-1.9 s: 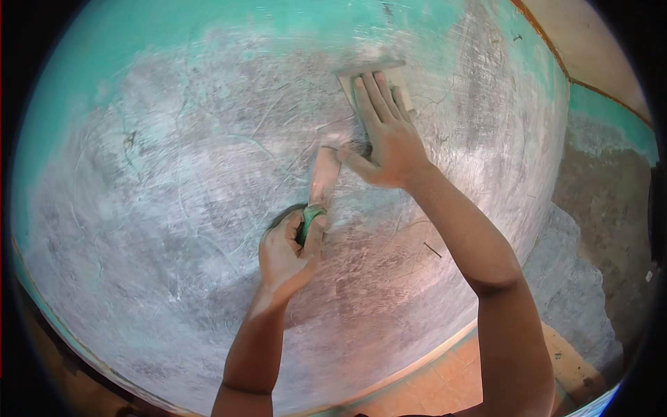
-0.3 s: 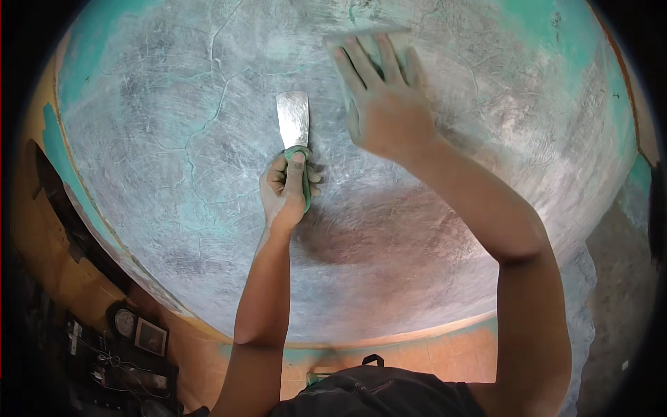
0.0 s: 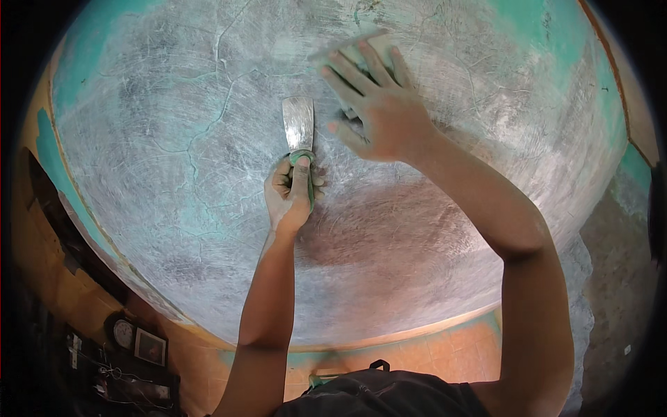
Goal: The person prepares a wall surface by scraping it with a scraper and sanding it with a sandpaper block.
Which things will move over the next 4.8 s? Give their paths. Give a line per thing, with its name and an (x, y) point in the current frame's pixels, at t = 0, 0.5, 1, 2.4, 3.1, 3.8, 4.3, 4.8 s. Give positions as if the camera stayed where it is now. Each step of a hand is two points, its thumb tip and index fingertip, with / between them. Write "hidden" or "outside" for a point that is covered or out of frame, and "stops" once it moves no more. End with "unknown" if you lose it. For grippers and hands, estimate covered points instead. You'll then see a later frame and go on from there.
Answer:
folded sandpaper block: (360, 69) (341, 44) (320, 49) (332, 45) (326, 57) (359, 42) (372, 44) (416, 55)
right hand: (339, 117)/(329, 68) (353, 95)/(302, 69) (356, 77)/(297, 68) (348, 102)/(299, 75) (347, 103)/(294, 77) (374, 91)/(334, 53) (394, 94)/(348, 57) (414, 102)/(385, 64)

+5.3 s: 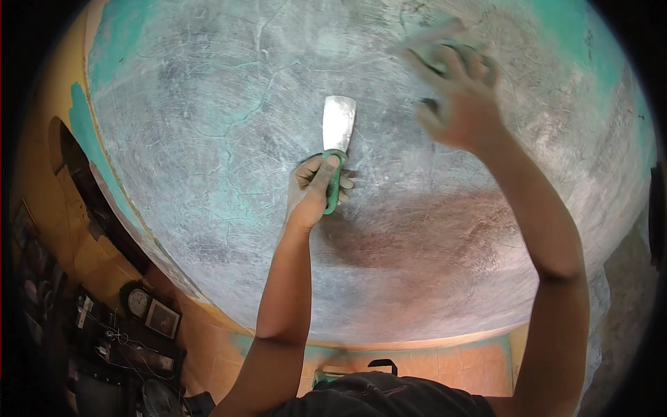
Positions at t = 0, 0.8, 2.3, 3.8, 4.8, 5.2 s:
green-handled metal scraper: (335, 149) (326, 147) (365, 134) (367, 134) (444, 202) (449, 235)
folded sandpaper block: (438, 60) (494, 93) (476, 65) (454, 91) (470, 206) (496, 254)
left hand: (333, 155)/(343, 161) (328, 151)/(339, 159) (368, 139)/(373, 147) (370, 139)/(375, 147) (445, 215)/(436, 213) (451, 244)/(440, 242)
right hand: (428, 98)/(405, 55) (475, 113)/(472, 76) (447, 92)/(436, 44) (416, 130)/(428, 73) (449, 232)/(474, 208) (478, 252)/(495, 248)

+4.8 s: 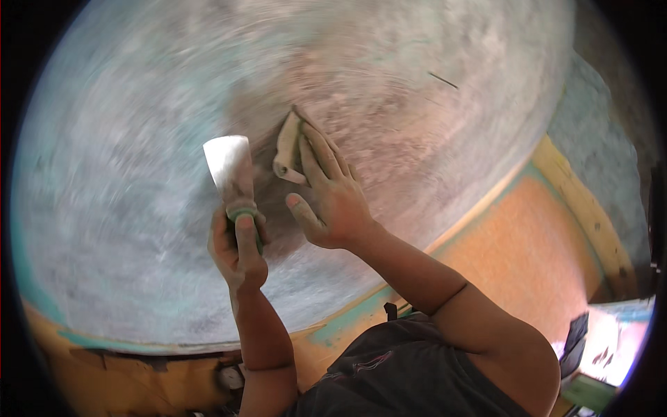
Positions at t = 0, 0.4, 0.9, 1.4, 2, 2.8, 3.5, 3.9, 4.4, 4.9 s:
green-handled metal scraper: (238, 195) (314, 186) (309, 192) (302, 192) (300, 194) (299, 194) (304, 191) stops
folded sandpaper block: (295, 146) (415, 142) (399, 145) (401, 136) (407, 127) (412, 122) (410, 132) (409, 125) (415, 130) (420, 135)
left hand: (240, 215)/(246, 207) (316, 199)/(313, 199) (312, 203)/(309, 203) (305, 201)/(300, 200) (304, 204)/(300, 203) (302, 204)/(297, 203) (306, 202)/(300, 202) stops
right hand: (291, 201)/(305, 140) (383, 160)/(411, 132) (395, 152)/(404, 135) (395, 148)/(409, 120) (383, 148)/(403, 113) (380, 156)/(404, 110) (386, 158)/(405, 109) (385, 158)/(405, 110) unknown

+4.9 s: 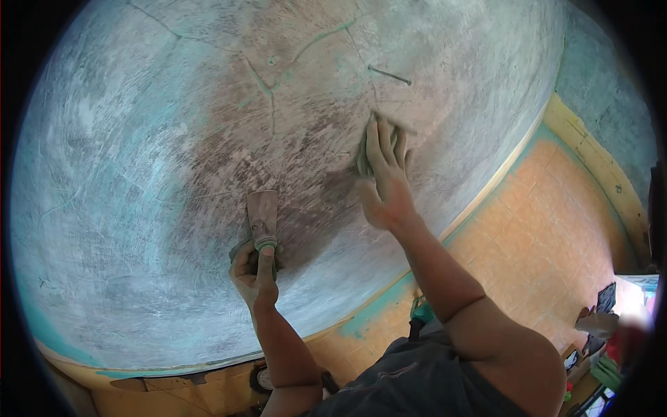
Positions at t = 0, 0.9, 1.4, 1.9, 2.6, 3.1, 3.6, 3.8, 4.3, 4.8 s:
green-handled metal scraper: (265, 231) (268, 225) (241, 274) (224, 285) (210, 272) (211, 264) stops
folded sandpaper block: (384, 144) (306, 163) (256, 201) (269, 178) (231, 166) (234, 178) (213, 152) (218, 153) (241, 160) (246, 162)
left hand: (268, 243)/(264, 239) (269, 240)/(270, 235) (243, 285)/(253, 277) (226, 293)/(236, 288) (211, 282)/(221, 275) (214, 274)/(221, 268) (214, 277)/(220, 267) (215, 274)/(223, 265) stops
right hand: (365, 168)/(377, 108) (288, 222)/(289, 147) (255, 242)/(237, 194) (266, 185)/(253, 164) (214, 170)/(216, 153) (220, 174)/(240, 169) (206, 166)/(231, 120) (198, 163)/(236, 102) (210, 167)/(262, 106) (219, 165)/(268, 107)

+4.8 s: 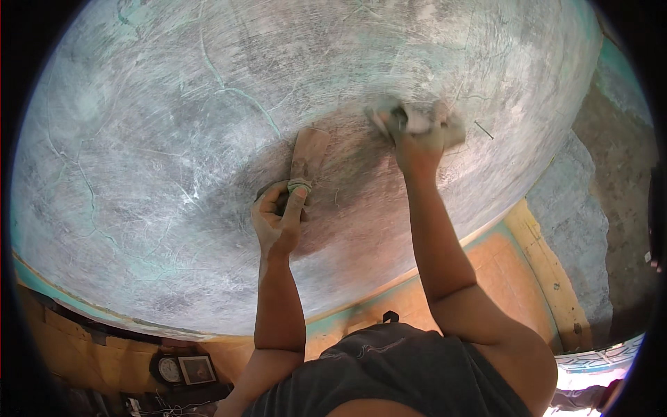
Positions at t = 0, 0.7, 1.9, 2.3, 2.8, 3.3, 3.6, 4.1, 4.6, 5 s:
green-handled metal scraper: (301, 175) (282, 193) (175, 229) (183, 187) (145, 128) (157, 80) (174, 84) (205, 74) (183, 87) (179, 91)
folded sandpaper block: (404, 121) (377, 147) (231, 208) (136, 142) (110, 118) (113, 82) (125, 67) (136, 58) (132, 49) (141, 42)
left hand: (303, 185)/(303, 183) (319, 195)/(302, 194) (206, 209)/(198, 216) (196, 201)/(167, 183) (184, 164)/(121, 128) (131, 107)/(109, 68) (146, 95)/(126, 52) (141, 89)/(130, 54) (135, 77)/(123, 19) (135, 70)/(127, 29)
right hand: (393, 108)/(439, 105) (360, 126)/(378, 132) (230, 205)/(224, 189) (181, 171)/(140, 170) (128, 140)/(133, 145) (140, 69)/(147, 76) (163, 75)/(159, 69) (190, 66)/(185, 62) (176, 79)/(164, 63) (171, 80)/(158, 51)

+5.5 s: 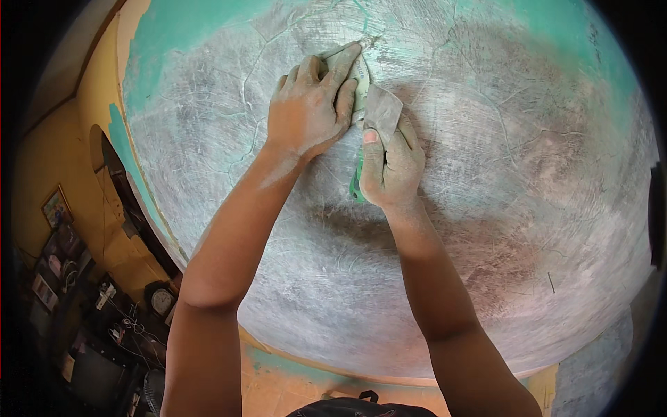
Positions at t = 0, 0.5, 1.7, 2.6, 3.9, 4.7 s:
folded sandpaper block: (346, 79) (345, 83) (348, 79) (339, 77) (337, 55) (338, 37)
left hand: (352, 84)/(357, 46) (350, 94)/(354, 51) (355, 102)/(361, 54) (360, 89)/(359, 54) (356, 66)/(362, 34) (358, 51)/(368, 22)
right hand: (369, 130)/(368, 111) (374, 137)/(375, 108) (378, 140)/(384, 113) (377, 140)/(379, 114) stops

